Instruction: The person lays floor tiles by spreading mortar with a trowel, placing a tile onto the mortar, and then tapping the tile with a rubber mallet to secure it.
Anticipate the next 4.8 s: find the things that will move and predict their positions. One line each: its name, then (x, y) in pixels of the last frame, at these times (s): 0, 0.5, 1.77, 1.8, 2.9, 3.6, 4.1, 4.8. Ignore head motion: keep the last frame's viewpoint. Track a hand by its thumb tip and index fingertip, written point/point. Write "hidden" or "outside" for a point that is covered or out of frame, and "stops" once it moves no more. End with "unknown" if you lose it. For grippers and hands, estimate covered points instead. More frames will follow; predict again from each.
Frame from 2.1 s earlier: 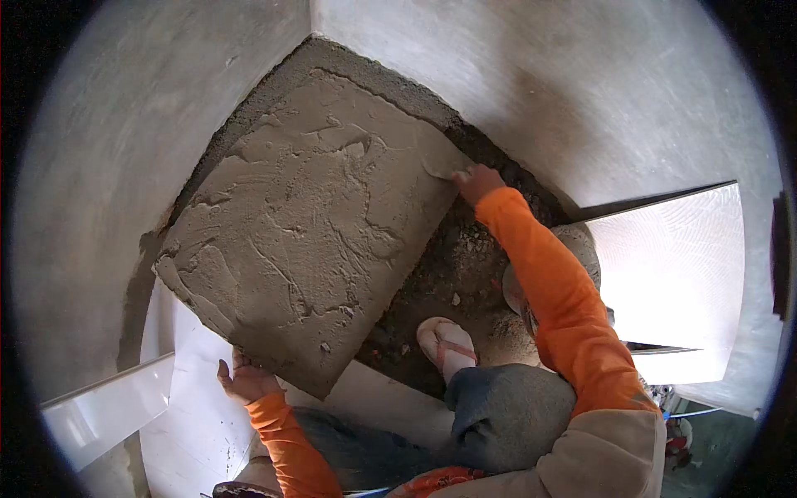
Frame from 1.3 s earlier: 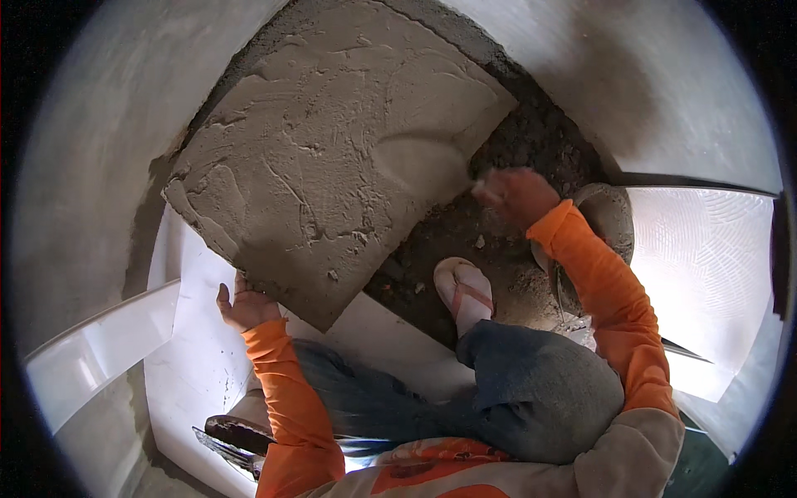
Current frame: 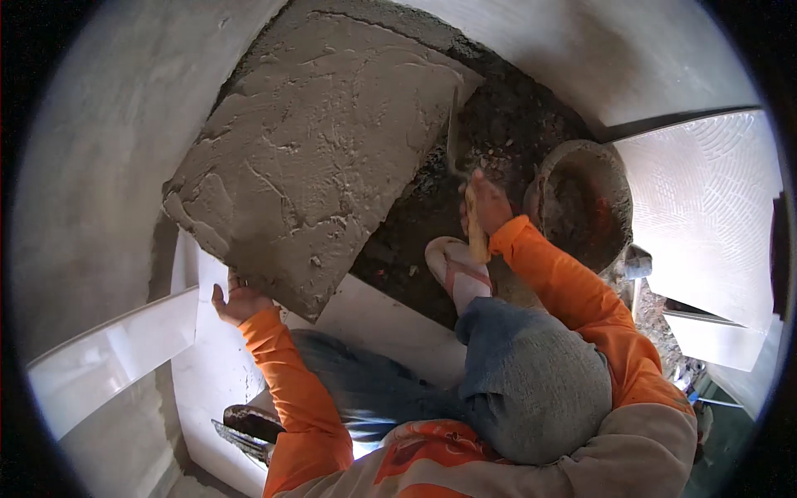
large white marble-patterned tile: (311, 156) (317, 156) (308, 155) (308, 154) (316, 151) (305, 115) (270, 65) outside
wooden-handled mortar trowel: (457, 162) (487, 134) (341, 334) (340, 334) (590, 217) (582, 267) stops
left hand: (215, 285)/(235, 259) (207, 284)/(231, 257) (175, 278)/(204, 247) (174, 277)/(203, 247) (169, 278)/(198, 244) (140, 199)/(142, 167) unknown
right hand: (476, 172)/(463, 195) (474, 155)/(481, 162) (409, 337)/(408, 320) (405, 344)/(403, 326) (591, 266)/(599, 251) (421, 110)/(418, 106) (434, 80)/(430, 76) (446, 47)/(466, 50)

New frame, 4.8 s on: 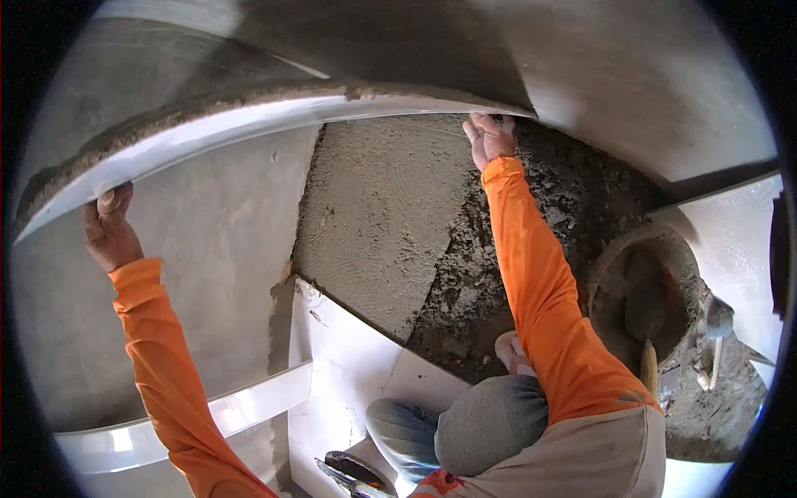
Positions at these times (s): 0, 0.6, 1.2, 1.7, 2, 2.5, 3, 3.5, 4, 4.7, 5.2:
large white marble-patterned tile: (280, 106) (256, 108) (139, 297) (312, 267) (375, 252) (381, 236) (384, 225) (378, 224) (373, 236) (369, 223) (377, 219)
left hand: (98, 202)/(105, 182) (94, 186)/(95, 173) (122, 415)/(130, 393) (312, 343)/(334, 343) (354, 334)/(373, 340) (344, 322)/(364, 329) (346, 315)/(360, 318) (345, 315)/(355, 318) (348, 323)/(359, 325) (351, 320)/(359, 319) (348, 316)/(352, 315)
right hand: (475, 117)/(502, 106) (430, 115)/(445, 105) (486, 62)/(536, 20) (241, 77)/outside (361, 104)/(384, 60) (381, 105)/(399, 78) (401, 97)/(418, 75) (404, 89)/(423, 80) (394, 98)/(408, 90) (382, 101)/(398, 90) (479, 170)/(488, 180)

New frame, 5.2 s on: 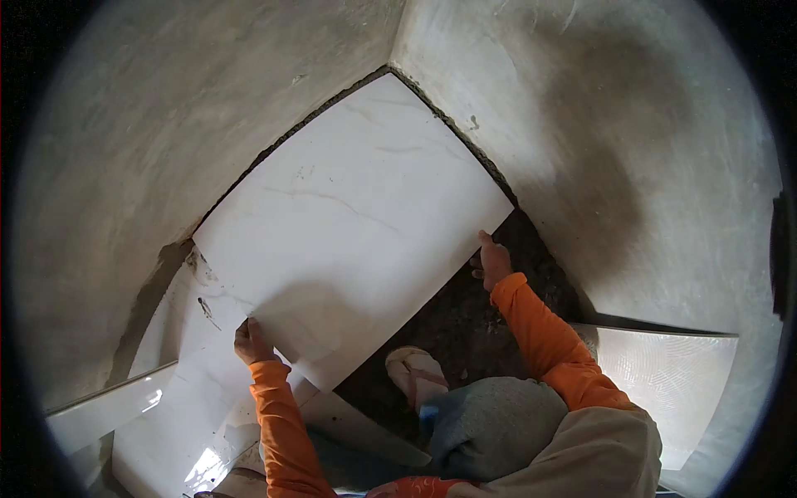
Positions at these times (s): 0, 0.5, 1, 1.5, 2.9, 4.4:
left hand: (251, 319)/(253, 318) (259, 316)/(256, 314) (268, 313)/(267, 312) (269, 326)/(272, 324) (339, 401)/(301, 379) (486, 397)/(501, 380)
right hand: (480, 235)/(479, 246) (482, 225)/(478, 229) (502, 217)/(495, 228) (495, 223)/(492, 237) (489, 213)/(483, 226) (518, 334)/(531, 310)

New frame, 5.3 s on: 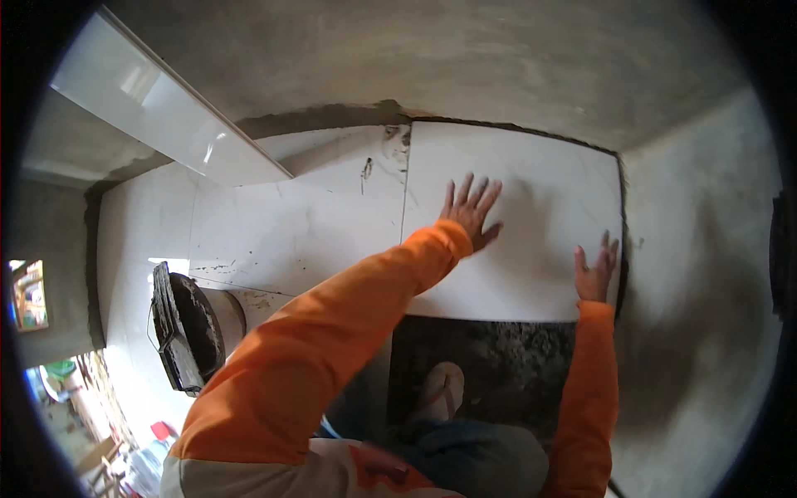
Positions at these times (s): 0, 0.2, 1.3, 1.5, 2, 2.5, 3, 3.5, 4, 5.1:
left hand: (498, 226)/(497, 183) (462, 184)/(453, 150) (485, 206)/(477, 170) unknown
right hand: (580, 249)/(609, 233) (534, 194)/(560, 176) (604, 171)/(621, 171) (548, 173)/(576, 166) (535, 165)/(564, 158) (520, 214)/(551, 204) (520, 214)/(550, 203) (527, 251)/(542, 243) (643, 356)/(639, 332) outside/(511, 484)

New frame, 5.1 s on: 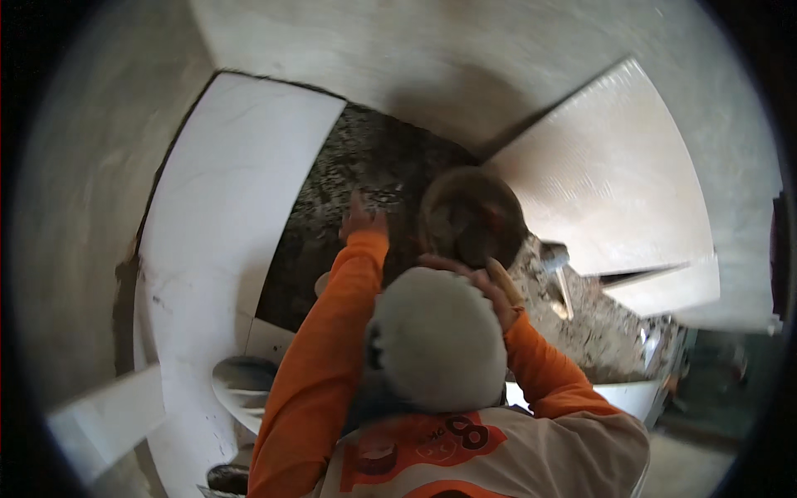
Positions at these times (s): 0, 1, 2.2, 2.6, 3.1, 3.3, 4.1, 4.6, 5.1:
rubber mallet with wooden handle: (558, 270) (552, 264) (236, 131) (257, 124) (233, 135) (215, 163) (204, 163) (229, 103) (219, 144)
left hand: (386, 216)/(354, 192) (275, 288)/(250, 265) (221, 196)/(196, 193) (228, 243)/(200, 243) unknown
right hand: (492, 274)/(434, 258) (556, 277)/(572, 275) (258, 157)/(269, 156) (276, 150)/(287, 155) (259, 153)/(269, 156) (251, 176)/(260, 171) (237, 172)/(247, 170) (254, 126)/(268, 129) (243, 149)/(256, 146)

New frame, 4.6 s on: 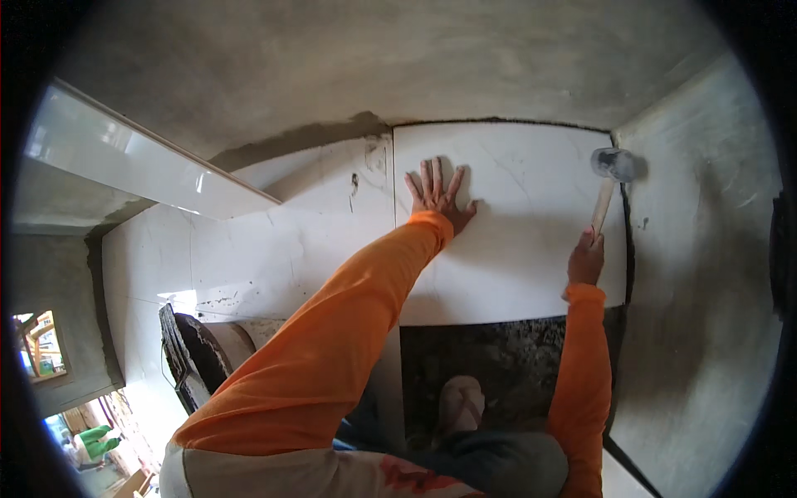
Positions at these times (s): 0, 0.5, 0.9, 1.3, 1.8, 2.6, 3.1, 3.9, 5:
rubber mallet with wooden handle: (606, 189) (564, 198) (571, 205) (593, 207) (578, 179) (588, 245) (597, 217) (562, 229) (573, 192)
left hand: (472, 209)/(460, 170) (469, 206)/(452, 171) (469, 207)/(450, 172) (506, 214)/(511, 177) (485, 203)/(488, 163) (471, 240)/(477, 201) (466, 232)/(462, 192) (480, 222)/(469, 181) (451, 251)/(432, 214)
right hand: (590, 228)/(586, 237) (567, 229)/(569, 235) (565, 239)/(568, 243) (573, 249)/(568, 256) (559, 209)/(547, 220) (566, 279)/(561, 287) (570, 258)/(570, 269) (567, 274)/(576, 276) (566, 250)/(573, 255)

